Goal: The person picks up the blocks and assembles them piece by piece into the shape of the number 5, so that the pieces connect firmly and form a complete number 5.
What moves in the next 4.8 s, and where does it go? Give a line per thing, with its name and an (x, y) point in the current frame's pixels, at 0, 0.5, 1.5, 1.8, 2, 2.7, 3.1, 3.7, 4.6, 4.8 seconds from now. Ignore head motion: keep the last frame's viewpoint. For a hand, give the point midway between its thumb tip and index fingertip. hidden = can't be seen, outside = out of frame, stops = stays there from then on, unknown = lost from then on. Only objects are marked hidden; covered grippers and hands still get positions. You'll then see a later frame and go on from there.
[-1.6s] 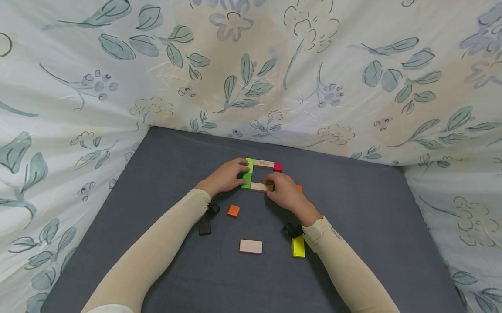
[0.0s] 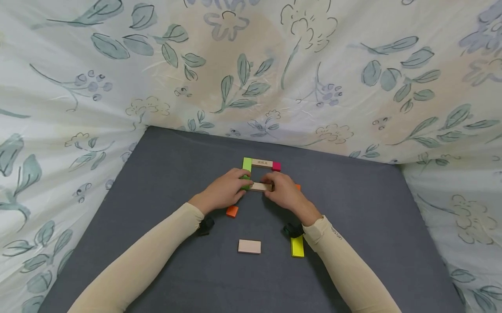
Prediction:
small orange cube: (299, 187) (299, 187) (299, 187) (299, 187) (299, 187) (299, 187) (295, 188) (295, 188) (290, 186) (287, 185)
right hand: (264, 188) (263, 188) (266, 187) (273, 182) (285, 176) (300, 184) (298, 187) (296, 189) (291, 187) (288, 186)

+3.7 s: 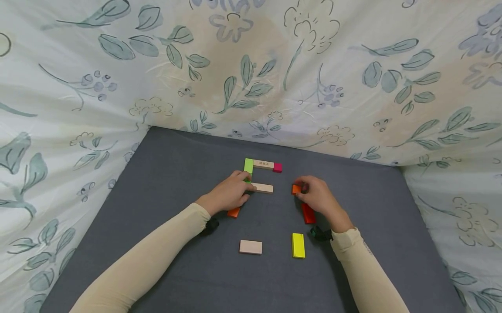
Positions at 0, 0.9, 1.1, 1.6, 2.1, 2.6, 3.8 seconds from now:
small orange cube: (296, 189) (291, 187) (289, 185) (285, 185) (282, 186) (279, 187) (277, 188)
right hand: (298, 190) (293, 188) (290, 187) (286, 187) (283, 188) (279, 189) (276, 190)

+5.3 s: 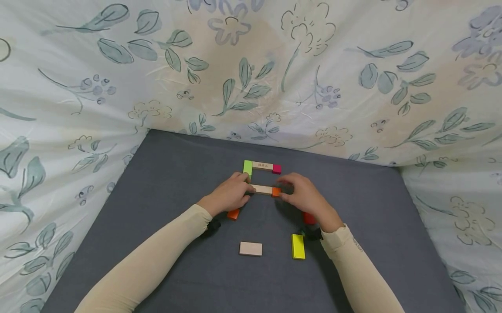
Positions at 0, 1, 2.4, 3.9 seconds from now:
red rectangular block: (309, 219) (309, 219) (307, 212) (291, 206)
right hand: (280, 190) (309, 204) (305, 213) (289, 209)

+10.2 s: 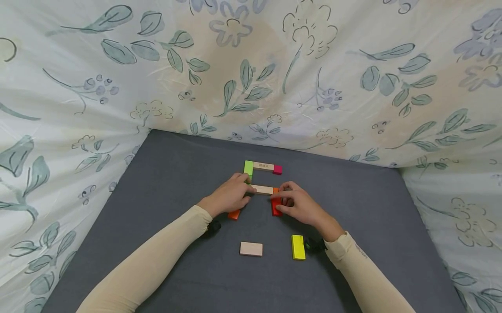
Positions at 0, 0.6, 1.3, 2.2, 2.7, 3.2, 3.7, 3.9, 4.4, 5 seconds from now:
yellow rectangular block: (298, 247) (298, 247) (298, 247) (298, 247) (298, 247) (299, 248) (291, 242) (284, 235) (269, 229) (269, 228)
left hand: (255, 196) (255, 196) (257, 195) (289, 241) (297, 251) (299, 252) (289, 248) (280, 241) (265, 233) (270, 233)

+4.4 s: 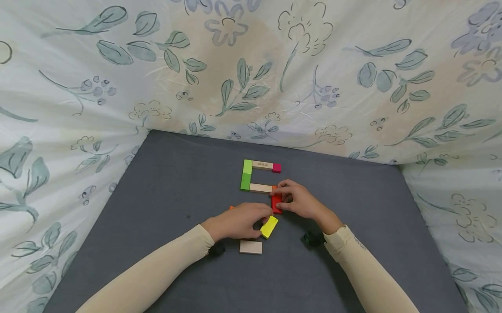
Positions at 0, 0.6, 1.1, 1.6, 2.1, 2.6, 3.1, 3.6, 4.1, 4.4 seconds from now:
left hand: (265, 231) (270, 231) (270, 230) (273, 227) (273, 226) (274, 224) (272, 223) (272, 225) (264, 230) (259, 241)
right hand: (276, 202) (275, 201) (275, 202) (275, 202) (276, 202) (276, 202) (276, 202) (277, 199) (286, 201) (285, 212)

